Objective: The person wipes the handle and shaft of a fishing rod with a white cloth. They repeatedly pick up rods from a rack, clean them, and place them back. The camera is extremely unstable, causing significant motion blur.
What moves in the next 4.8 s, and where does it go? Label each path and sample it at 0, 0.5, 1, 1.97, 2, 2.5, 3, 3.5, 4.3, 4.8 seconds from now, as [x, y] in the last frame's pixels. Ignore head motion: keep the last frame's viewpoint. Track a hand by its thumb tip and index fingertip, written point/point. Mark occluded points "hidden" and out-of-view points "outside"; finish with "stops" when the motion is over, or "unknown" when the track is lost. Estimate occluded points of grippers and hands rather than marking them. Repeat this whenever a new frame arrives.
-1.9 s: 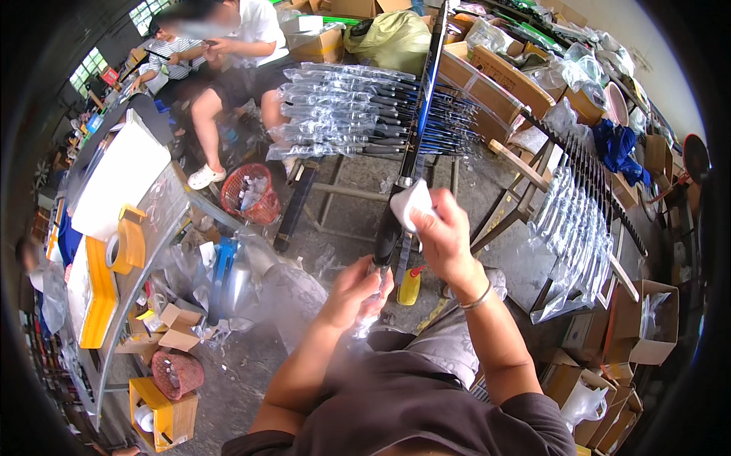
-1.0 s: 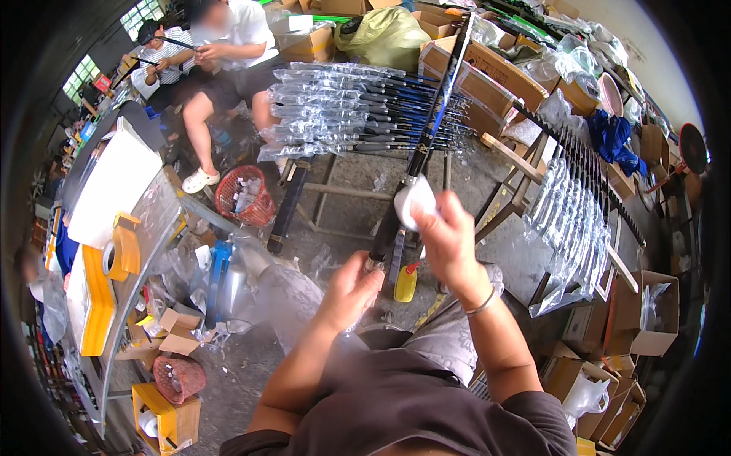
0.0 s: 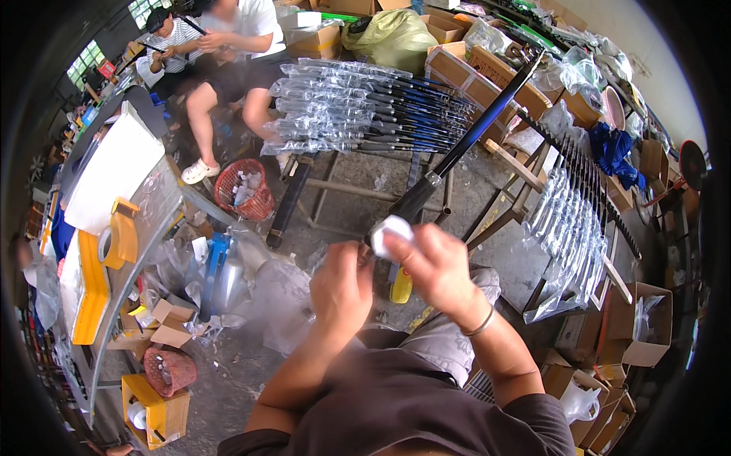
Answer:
black and blue fishing rod with plastic-wrapped handle: [433, 179] [439, 178] [419, 168] [426, 164] [427, 163] [418, 182] [416, 184] [418, 166] [428, 173] [423, 175]
white cloth: [391, 235] [377, 245] [419, 194] [426, 182] [423, 188] [423, 206] [428, 213] [408, 214] [422, 191] [381, 231]
left hand: [368, 265]/[359, 246] [365, 261]/[358, 243] [377, 262]/[366, 246] [364, 256]/[393, 274] [364, 256]/[394, 275] [363, 265]/[392, 291] [366, 264]/[390, 292] [366, 247]/[391, 265] [381, 258]/[374, 253] [379, 257]/[369, 246]
right hand: [405, 255]/[390, 234] [399, 259]/[383, 237] [422, 226]/[411, 201] [419, 213]/[414, 191] [417, 218]/[411, 197] [416, 224]/[415, 208] [414, 230]/[413, 218] [412, 243]/[400, 220] [424, 226]/[413, 197] [398, 256]/[385, 232]

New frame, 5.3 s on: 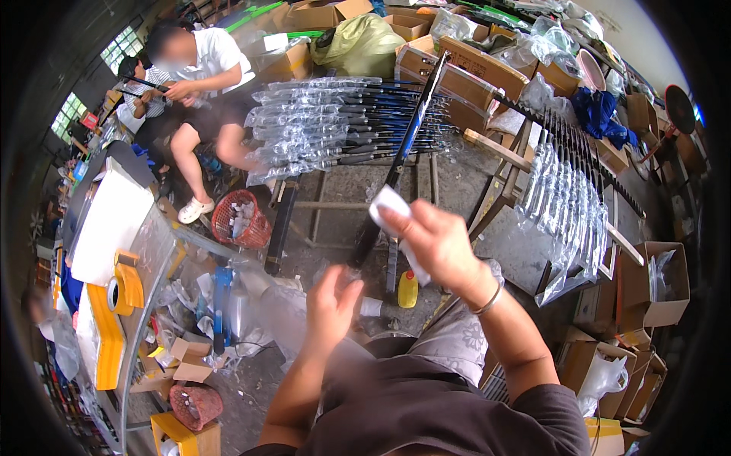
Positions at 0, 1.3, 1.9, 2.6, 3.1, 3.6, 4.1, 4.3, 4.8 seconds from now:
black and blue fishing rod with plastic-wrapped handle: [388, 188] [362, 191] [307, 172] [308, 174] [313, 177] [372, 113] [601, 179] [619, 218] [605, 203]
white cloth: [389, 210] [450, 271] [434, 293] [431, 291] [430, 294] [503, 304] [569, 309] [592, 310] [594, 282]
left hand: [359, 284]/[348, 273] [350, 273]/[349, 274] [336, 218]/[335, 216] [337, 220]/[338, 219] [340, 221]/[342, 220] [390, 171]/[393, 177] [501, 267]/[506, 228] [478, 302]/[491, 281] [472, 301]/[483, 288]
right hand: [407, 235]/[388, 210] [458, 259]/[455, 247] [438, 283]/[435, 271] [435, 282]/[430, 271] [440, 277]/[428, 277] [396, 289]/[405, 268] [571, 280]/[572, 275] [602, 283]/[601, 282] [603, 256]/[603, 258]

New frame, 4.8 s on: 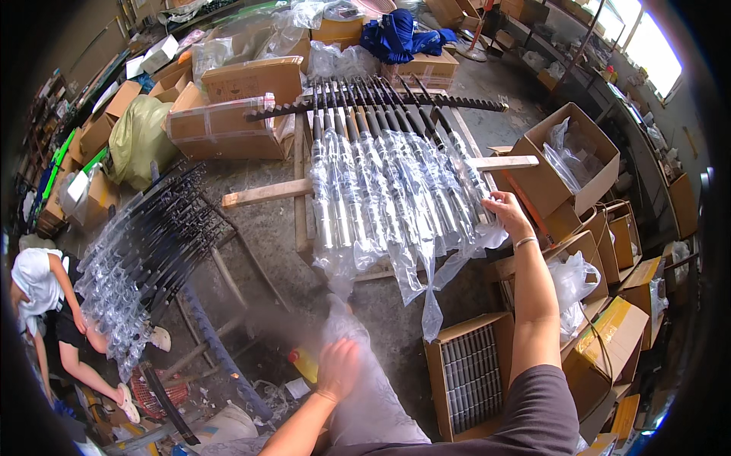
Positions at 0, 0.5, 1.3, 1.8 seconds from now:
right hand: [485, 202]/[488, 199] [480, 205]/[482, 204] [481, 202]/[499, 198] [481, 229]/[496, 221]

